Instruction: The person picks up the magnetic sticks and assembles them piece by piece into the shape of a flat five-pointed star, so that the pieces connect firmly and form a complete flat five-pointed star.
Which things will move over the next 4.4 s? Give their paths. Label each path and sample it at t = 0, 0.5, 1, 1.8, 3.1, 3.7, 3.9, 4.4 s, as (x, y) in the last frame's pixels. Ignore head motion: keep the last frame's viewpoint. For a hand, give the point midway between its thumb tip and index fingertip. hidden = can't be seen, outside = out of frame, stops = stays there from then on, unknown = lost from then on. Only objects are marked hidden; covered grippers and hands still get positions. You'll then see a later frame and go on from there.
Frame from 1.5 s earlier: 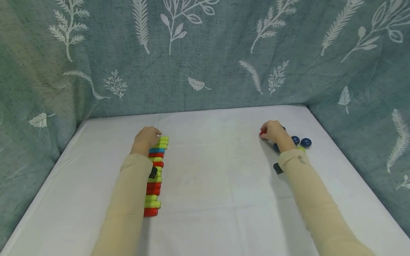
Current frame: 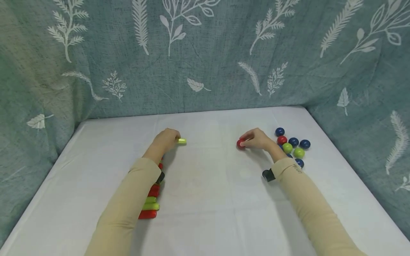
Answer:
red magnetic ball: (240, 144) (227, 148) (219, 150) (219, 151) (220, 147) (219, 146) (218, 147) (215, 146)
yellow-green magnetic stick: (180, 142) (196, 147) (209, 151) (209, 153) (215, 158) stops
yellow-green magnetic stick: (160, 144) (160, 144) (160, 144) (160, 144) (161, 143) (172, 139) (184, 142) (200, 147)
left hand: (172, 139) (188, 146) (199, 149) (200, 151) (152, 142) (164, 139) (175, 142) (191, 147)
right hand: (232, 141) (218, 144) (211, 147) (208, 148) (211, 145) (211, 144) stops

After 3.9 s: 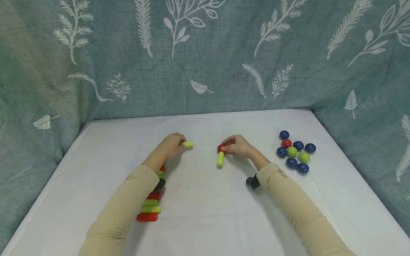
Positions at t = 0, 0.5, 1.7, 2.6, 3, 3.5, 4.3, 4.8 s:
red magnetic ball: (221, 149) (218, 149) (212, 149) (203, 152) stops
yellow-green magnetic stick: (220, 160) (219, 160) (220, 157) (214, 153) stops
yellow-green magnetic stick: (187, 144) (203, 150) (208, 153) (202, 165) stops
dark blue magnetic ball: (284, 135) (284, 135) (284, 135) (284, 135) (281, 136) (262, 137) (232, 150) (225, 152)
left hand: (178, 144) (193, 149) (204, 148) (197, 151) stops
right hand: (214, 146) (210, 146) (216, 141) (265, 125) (268, 130) (251, 134) (223, 147) (217, 148)

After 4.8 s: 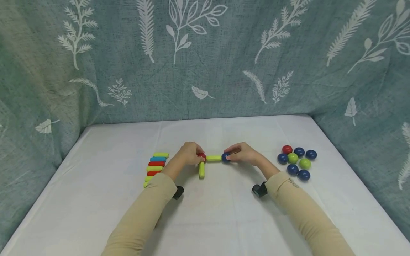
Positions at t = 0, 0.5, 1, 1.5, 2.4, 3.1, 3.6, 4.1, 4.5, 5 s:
red magnetic ball: (202, 157) (202, 160) (206, 177) (209, 181) stops
yellow-green magnetic stick: (214, 158) (213, 159) (208, 163) (209, 166) stops
yellow-green magnetic stick: (202, 170) (204, 173) (218, 177) (222, 177) stops
yellow-green magnetic stick: (161, 155) (161, 155) (161, 155) (161, 155) (163, 155) (168, 151) (204, 143) (219, 147) (217, 150) (216, 149)
dark blue magnetic ball: (226, 158) (224, 156) (210, 153) (209, 155) (211, 155) (211, 155) (211, 155) (211, 155) (210, 154) (209, 153)
left hand: (196, 156) (195, 160) (198, 172) (202, 175) (152, 153) (158, 148) (193, 144) (208, 148) (208, 151) (205, 153)
right hand: (217, 154) (220, 152) (215, 170) (217, 175) (218, 174) (219, 174) (219, 174) (218, 174) (218, 173) (223, 171)

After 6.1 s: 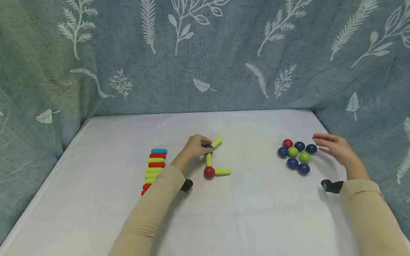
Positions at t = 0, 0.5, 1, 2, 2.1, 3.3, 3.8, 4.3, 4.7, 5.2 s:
red magnetic ball: (209, 173) (209, 173) (209, 173) (209, 173) (209, 173) (217, 178) (232, 172) (237, 169) stops
yellow-green magnetic stick: (208, 160) (208, 160) (208, 160) (208, 160) (208, 160) (211, 166) (220, 169) (224, 170) stops
yellow-green magnetic stick: (222, 171) (222, 171) (222, 171) (222, 171) (222, 171) (226, 173) (234, 159) (237, 157) stops
yellow-green magnetic stick: (217, 142) (216, 142) (217, 142) (217, 145) (218, 145) (213, 147) (208, 153) (207, 155) (208, 159) (208, 159)
dark blue magnetic ball: (208, 147) (208, 147) (209, 147) (208, 149) (208, 149) (207, 153) (208, 164) (211, 170) stops
dark blue magnetic ball: (311, 149) (310, 148) (307, 136) (230, 137) (227, 138) (217, 139) (209, 144) (205, 149) stops
left hand: (205, 146) (205, 146) (205, 146) (205, 148) (205, 148) (203, 154) (201, 164) (204, 171) (186, 156) (150, 148)
right hand: (301, 136) (298, 145) (291, 133) (222, 135) (219, 136) (210, 175) (223, 171) (226, 168) stops

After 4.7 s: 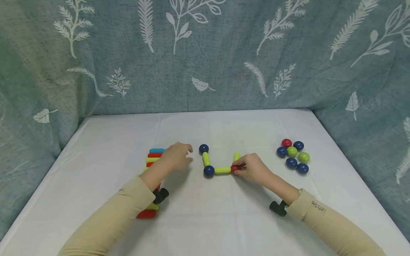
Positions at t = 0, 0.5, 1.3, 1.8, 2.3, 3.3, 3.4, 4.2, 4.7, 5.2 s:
dark blue magnetic ball: (299, 146) (299, 146) (299, 146) (299, 146) (299, 146) (299, 146) (299, 146) (298, 145) (293, 136) (250, 140)
light blue magnetic stick: (157, 151) (159, 151) (173, 138) (208, 135) (213, 140) (213, 140) (213, 140) (213, 140) (213, 142) (214, 144)
left hand: (185, 155) (148, 148) (163, 139) (197, 137) (202, 143) (202, 143) (202, 143) (203, 142) (203, 144) (204, 145)
right hand: (225, 168) (225, 168) (225, 168) (224, 168) (225, 168) (275, 137) (281, 136) (288, 142) (282, 133) (242, 137)

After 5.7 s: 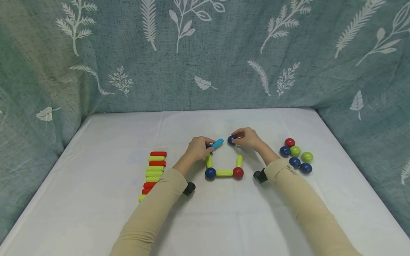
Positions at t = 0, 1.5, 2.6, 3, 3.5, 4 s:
red magnetic ball: (238, 173) (238, 173) (242, 159) (240, 149) stops
yellow-green magnetic stick: (224, 174) (224, 174) (235, 169) (239, 161) stops
yellow-green magnetic stick: (240, 161) (240, 161) (235, 152) (230, 147) (228, 144) (229, 143)
yellow-green magnetic stick: (209, 161) (209, 161) (216, 172) (224, 172) stops
dark blue magnetic ball: (210, 174) (210, 174) (227, 178) (238, 173) stops
dark blue magnetic ball: (209, 146) (208, 147) (204, 163) (211, 171) stops
dark blue magnetic ball: (232, 140) (226, 139) (207, 143) (202, 149) stops
light blue magnetic stick: (217, 144) (217, 145) (206, 152) (205, 156) (207, 156) (207, 161)
left hand: (206, 144) (205, 146) (200, 163) (205, 170) (207, 171) (168, 147)
right hand: (223, 138) (225, 166) (232, 157) (231, 147) stops

